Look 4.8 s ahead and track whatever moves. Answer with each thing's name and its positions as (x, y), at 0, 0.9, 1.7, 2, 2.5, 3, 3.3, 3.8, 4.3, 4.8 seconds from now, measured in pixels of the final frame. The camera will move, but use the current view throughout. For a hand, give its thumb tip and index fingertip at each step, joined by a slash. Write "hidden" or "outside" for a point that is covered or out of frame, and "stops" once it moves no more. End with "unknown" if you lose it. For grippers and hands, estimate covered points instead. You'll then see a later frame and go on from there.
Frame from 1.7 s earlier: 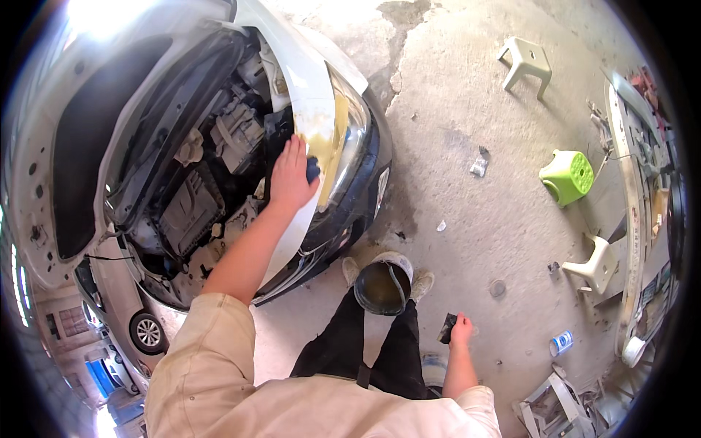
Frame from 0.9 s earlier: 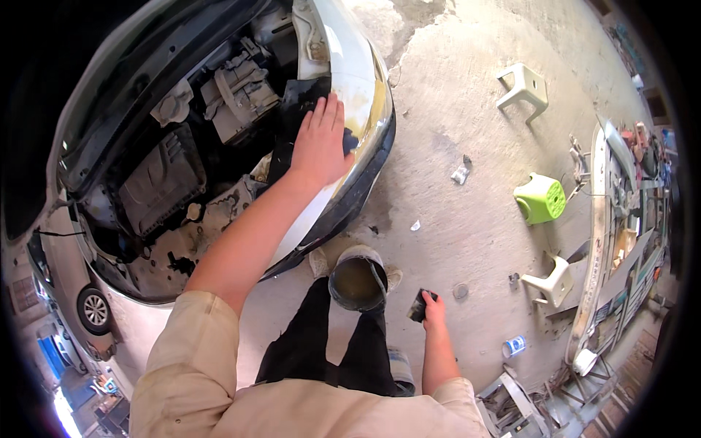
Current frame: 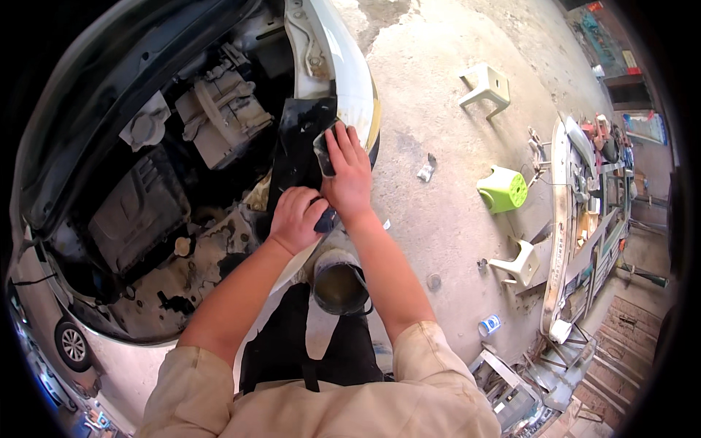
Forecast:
black sanding block: (328, 151) (335, 122) (345, 123) (350, 125) (332, 123) (352, 113) (351, 116) (340, 131) (332, 156) (342, 126)
dark blue cloth: (325, 218) (328, 217) (322, 220) (319, 220) (314, 219) (315, 218) (312, 219) (309, 218) (303, 217) (301, 217)
left hand: (327, 215)/(326, 202) (329, 218)/(328, 205) (325, 218)/(325, 203) (323, 217)/(323, 203) (318, 214)/(318, 202) (318, 212)/(319, 200) (317, 213)/(318, 200) (315, 213)/(316, 200) (307, 214)/(308, 201) (306, 213)/(307, 200)
right hand: (332, 158)/(331, 131) (337, 140)/(339, 107) (338, 131)/(351, 104) (339, 134)/(357, 107) (326, 136)/(341, 106) (336, 125)/(358, 101) (336, 129)/(358, 104) (333, 143)/(357, 117) (331, 168)/(349, 135) (329, 154)/(356, 120)

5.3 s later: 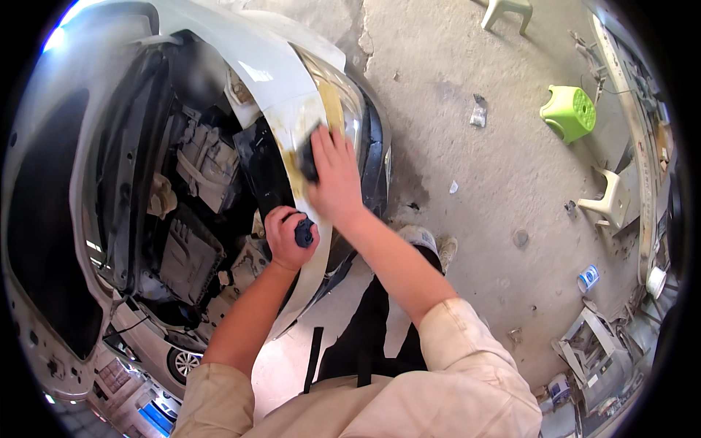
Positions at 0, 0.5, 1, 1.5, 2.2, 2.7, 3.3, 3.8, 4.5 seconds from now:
black sanding block: (311, 155) (306, 151) (303, 116) (304, 155) (283, 155) (268, 131) (266, 135) (275, 146) (309, 141)
dark blue cloth: (303, 232) (304, 233) (307, 231) (306, 233) (312, 235) (315, 233) stops
left hand: (311, 224)/(302, 213) (312, 225)/(301, 215) (314, 224)/(303, 214) (314, 225)/(303, 215) (319, 225)/(308, 215) (322, 226)/(311, 214) stops
right hand: (314, 169)/(319, 126) (309, 169)/(312, 125) (306, 145)/(318, 104) (308, 166)/(312, 127) (296, 159)/(293, 120) (288, 146)/(284, 105) (286, 151)/(280, 111) (287, 157)/(280, 122) (314, 140)/(290, 104)

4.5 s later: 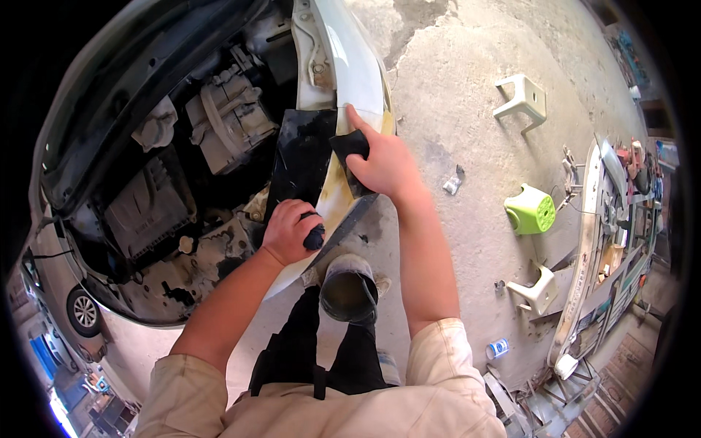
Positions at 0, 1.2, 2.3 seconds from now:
black sanding block: (352, 153) (422, 345) (434, 334)
dark blue cloth: (313, 235) (347, 79) (274, 244)
left hand: (321, 231)/(320, 220) (346, 89)/(342, 76) (306, 261)/(306, 259)
right hand: (359, 155)/(351, 111) (421, 340)/(418, 339) (433, 332)/(431, 330)

